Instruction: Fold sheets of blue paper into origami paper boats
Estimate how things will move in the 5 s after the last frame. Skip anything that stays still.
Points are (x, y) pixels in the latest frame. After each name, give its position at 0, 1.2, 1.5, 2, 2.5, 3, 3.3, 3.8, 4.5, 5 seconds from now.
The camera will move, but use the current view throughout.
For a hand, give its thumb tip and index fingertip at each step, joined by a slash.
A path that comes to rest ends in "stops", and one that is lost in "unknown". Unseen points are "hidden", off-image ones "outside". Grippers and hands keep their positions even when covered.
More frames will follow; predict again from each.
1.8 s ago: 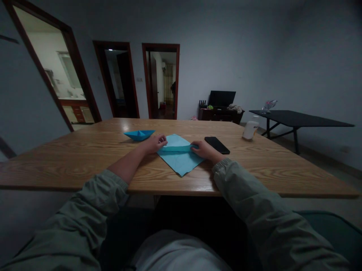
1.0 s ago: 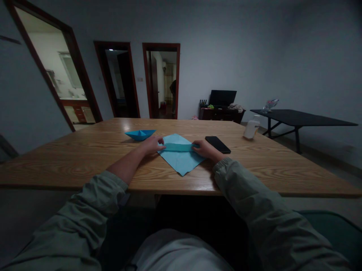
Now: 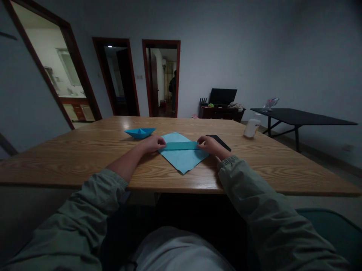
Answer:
left hand: (165, 147)/(165, 146) (167, 146)/(166, 146) (173, 135)/(172, 137) (173, 136)/(180, 131) (178, 149)/(183, 138) (174, 154)/(178, 153) (174, 147)/(178, 145) (178, 147)/(177, 143) (182, 140)/(180, 139) (183, 139)/(182, 137)
right hand: (199, 146)/(198, 144) (187, 152)/(189, 149) (185, 147)/(185, 139) (187, 140)/(186, 136) (189, 147)/(186, 142) (190, 155)/(186, 150) (186, 147)/(185, 148) (185, 146)/(186, 142) (183, 140)/(185, 139) (184, 135)/(183, 139)

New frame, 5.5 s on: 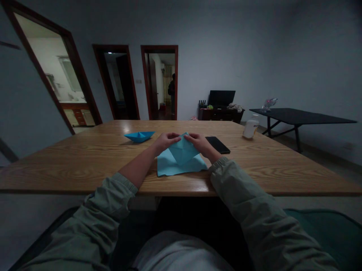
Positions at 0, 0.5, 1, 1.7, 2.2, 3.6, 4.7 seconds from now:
light blue folded paper boat: (183, 149) (184, 139) (184, 139) (184, 140) (184, 139) (180, 139) (179, 137)
left hand: (181, 139)/(181, 137) (182, 145)/(182, 139) (180, 138)/(182, 134) (179, 136)/(179, 135) (177, 134)/(178, 136) (175, 137)/(176, 133) (180, 143)/(178, 138)
right hand: (184, 136)/(183, 140) (188, 132)/(186, 136) (186, 134)/(186, 128) (187, 134)/(186, 136) (188, 133)/(187, 135) (190, 140)/(182, 132) (182, 142)/(182, 141)

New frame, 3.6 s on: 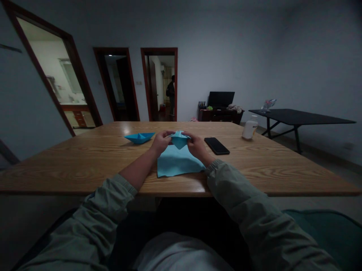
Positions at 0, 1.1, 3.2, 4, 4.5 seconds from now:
light blue folded paper boat: (179, 140) (179, 138) (183, 150) (174, 140) (175, 140)
left hand: (174, 138)/(175, 134) (179, 144)/(177, 139) (175, 140)/(174, 141) (172, 136)/(175, 136) (171, 132)/(178, 136)
right hand: (189, 141)/(181, 133) (181, 143)/(181, 142) (189, 148)/(184, 145) (179, 145)/(178, 136) (177, 147)/(177, 135)

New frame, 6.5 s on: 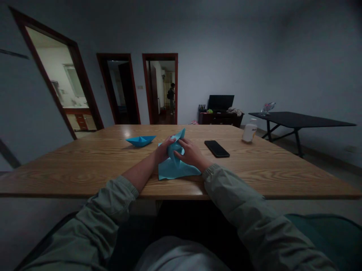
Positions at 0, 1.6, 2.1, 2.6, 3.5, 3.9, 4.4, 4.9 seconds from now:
right hand: (175, 152)/(174, 142) (175, 149)/(173, 145) (176, 150)/(175, 139) (177, 148)/(176, 148) (178, 153)/(175, 151) (176, 157)/(176, 151) (175, 155)/(173, 141) (174, 151)/(175, 139)

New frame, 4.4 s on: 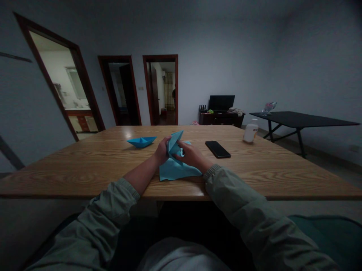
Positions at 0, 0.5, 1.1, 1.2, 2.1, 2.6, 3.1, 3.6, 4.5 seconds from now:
light blue folded paper boat: (175, 145) (176, 145) (177, 146) (177, 146) (177, 146) (176, 146) (175, 145) (176, 146) (170, 152)
right hand: (176, 156)/(174, 142) (175, 151)/(176, 140) (176, 148)/(176, 141) (176, 148)/(176, 142) (176, 147)/(175, 140) (175, 148)/(174, 140) (175, 147)/(174, 139) (176, 148)/(173, 143) (180, 148)/(176, 145)

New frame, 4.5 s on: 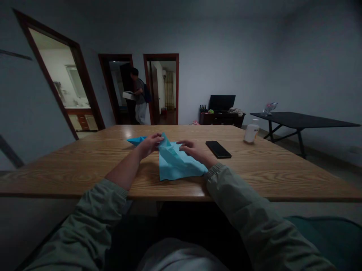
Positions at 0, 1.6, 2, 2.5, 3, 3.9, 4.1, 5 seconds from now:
light blue folded paper boat: (170, 152) (138, 151) (145, 151) (145, 149) (144, 149) (134, 149) stops
light blue creased paper sheet: (180, 163) (180, 163) (180, 163) (180, 163) (180, 163) (185, 160) (184, 158) (181, 156)
left hand: (163, 139)/(163, 137) (135, 150)/(131, 148) (144, 158)/(141, 156) (146, 156)/(141, 157) (146, 157)/(141, 156) (167, 168)/(169, 161) (168, 166)/(169, 160) (157, 131)/(161, 134)
right hand: (180, 148)/(176, 145) (184, 151)/(182, 150) (184, 151)/(182, 152) (185, 152)/(183, 153) (185, 152)/(183, 153) (198, 143)/(199, 146) (195, 147)/(197, 149) (196, 147)/(194, 145)

